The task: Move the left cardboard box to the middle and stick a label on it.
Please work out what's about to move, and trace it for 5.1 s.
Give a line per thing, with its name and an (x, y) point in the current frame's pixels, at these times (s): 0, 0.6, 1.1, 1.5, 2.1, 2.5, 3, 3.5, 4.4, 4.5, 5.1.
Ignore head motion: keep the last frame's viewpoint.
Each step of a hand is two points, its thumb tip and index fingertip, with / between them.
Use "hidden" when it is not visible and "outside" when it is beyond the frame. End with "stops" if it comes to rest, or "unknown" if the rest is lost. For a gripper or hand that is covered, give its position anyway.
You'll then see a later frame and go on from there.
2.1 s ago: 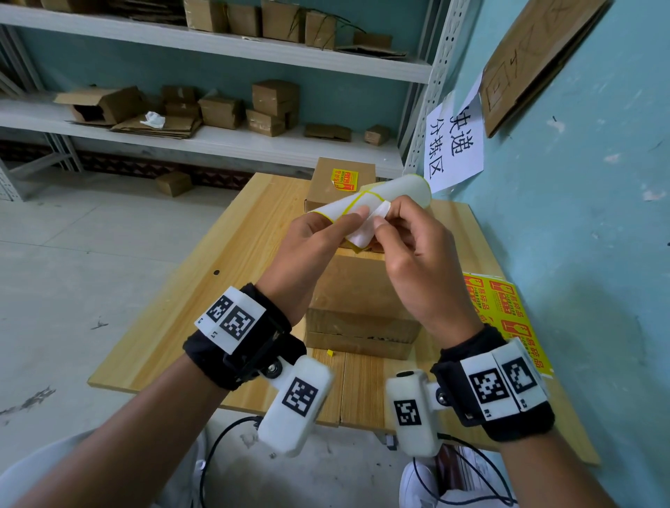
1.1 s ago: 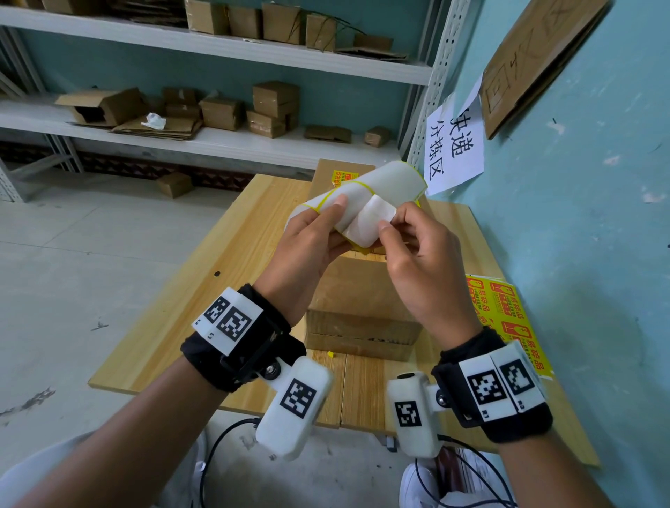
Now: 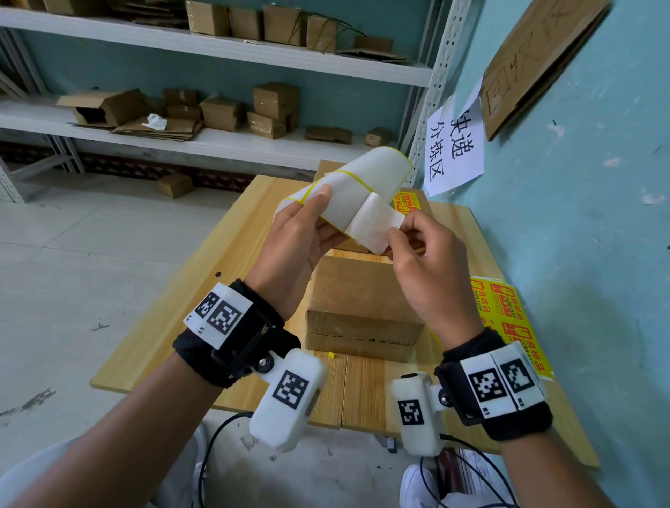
white label backing sheet with yellow lines: (348, 186) (340, 181) (336, 178) (333, 176) (324, 171) (287, 163) (276, 254) (269, 268) stops
yellow and red fragile label: (375, 223) (376, 224) (377, 225) (379, 226) (378, 227) (404, 240) (409, 236) (408, 235) (383, 215) (382, 213) (378, 241)
left hand: (328, 191)/(351, 188) (318, 185)/(339, 182) (312, 181)/(332, 175) (307, 177)/(328, 172) (292, 171)/(311, 165) (277, 168)/(291, 158) (259, 248)/(244, 232) (260, 248)/(244, 230) (383, 244)/(366, 243) (376, 239)/(362, 240) (370, 250)/(357, 255)
right hand: (393, 231)/(396, 250) (396, 236)/(399, 252) (395, 239)/(398, 253) (399, 242)/(401, 256) (404, 242)/(405, 255) (409, 240)/(407, 256) (415, 238)/(413, 256) (413, 238)/(412, 254) (383, 229)/(388, 235) (380, 229)/(388, 230) (396, 233)/(401, 232)

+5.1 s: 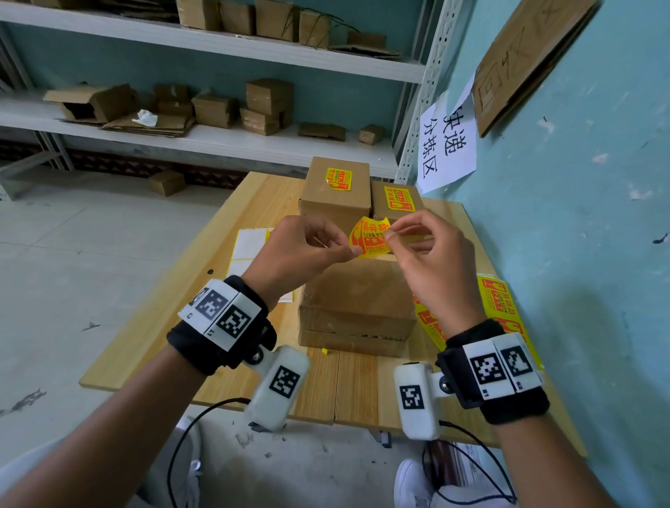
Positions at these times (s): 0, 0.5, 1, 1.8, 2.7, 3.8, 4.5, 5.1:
yellow and red fragile label: (370, 237) (368, 246) (360, 255) (362, 268) (364, 274) stops
left hand: (362, 246)/(349, 251) (342, 241)/(341, 253) (339, 246)/(331, 236) (361, 261)/(349, 249) (352, 256)/(353, 254) (360, 275)/(350, 258) (359, 276)/(343, 263) (355, 276)/(329, 230)
right hand: (388, 228)/(393, 228) (398, 243)/(395, 239) (383, 246)/(390, 247) (379, 261)/(387, 261) (377, 265)/(384, 263) (376, 270)/(382, 269) (376, 278)/(386, 273) (369, 281)/(391, 255)

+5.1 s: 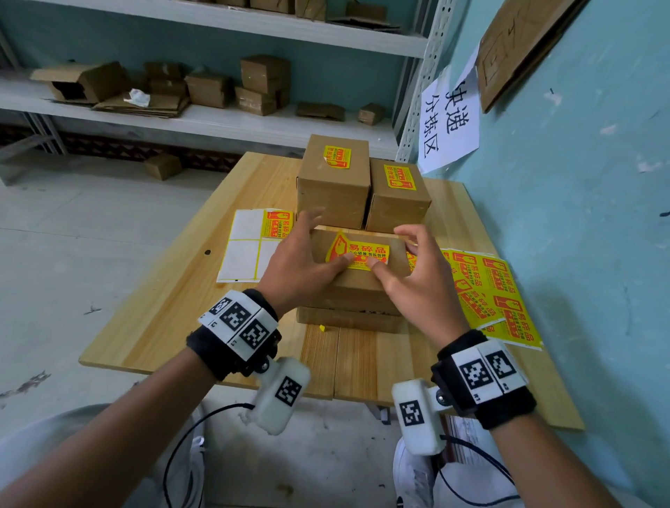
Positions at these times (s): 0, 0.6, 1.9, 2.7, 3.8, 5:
left hand: (354, 253)/(327, 206) (335, 241)/(323, 211) (322, 228)/(329, 224) (350, 251)/(332, 219) (342, 229)/(330, 222) (341, 250)/(332, 223)
right hand: (368, 258)/(391, 232) (387, 249)/(397, 228) (399, 238)/(388, 237) (355, 250)/(385, 234) (373, 231)/(381, 234) (364, 257)/(372, 243)

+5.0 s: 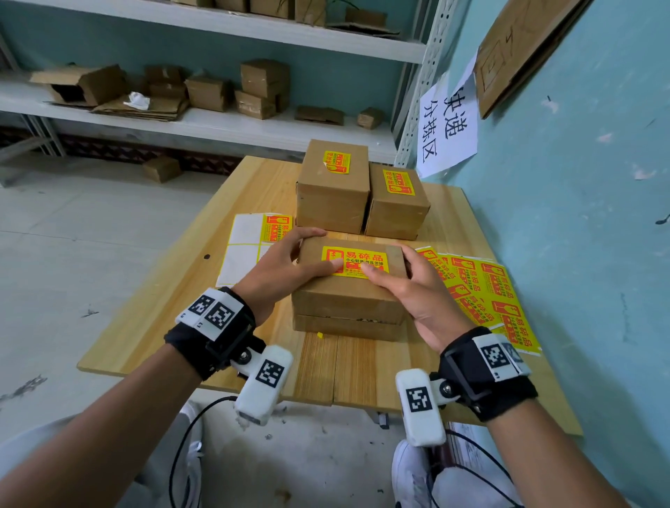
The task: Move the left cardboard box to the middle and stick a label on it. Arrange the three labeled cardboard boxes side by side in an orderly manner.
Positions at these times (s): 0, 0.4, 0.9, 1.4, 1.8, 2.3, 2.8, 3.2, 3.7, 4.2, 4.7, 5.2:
yellow and red fragile label: (355, 263) (355, 262) (339, 224) (232, 124) (229, 130) (270, 151) (254, 174) (252, 177) (250, 177) (256, 174) stops
taped brown cardboard box: (350, 288) (351, 288) (346, 247) (252, 151) (239, 152) (273, 172) (260, 196) (258, 201) (258, 202) stops
left hand: (341, 256)/(332, 229) (335, 251)/(332, 230) (300, 222)/(302, 210) (202, 145)/(204, 143) (205, 141)/(205, 137) (257, 163)/(251, 158) (238, 190)/(229, 187) (232, 193)/(227, 185) (261, 189)/(230, 173) (250, 192)/(232, 178) (275, 175)/(268, 151) (327, 191)/(309, 169)
right hand: (364, 262)/(371, 248) (367, 260)/(373, 247) (415, 208)/(393, 210) (274, 159)/(295, 132) (278, 135)/(284, 129) (385, 178)/(387, 169) (388, 203)/(392, 186) (371, 188)/(366, 171) (315, 185)/(326, 184) (319, 181)/(326, 182) (324, 166)/(334, 169) (336, 192)/(363, 172)

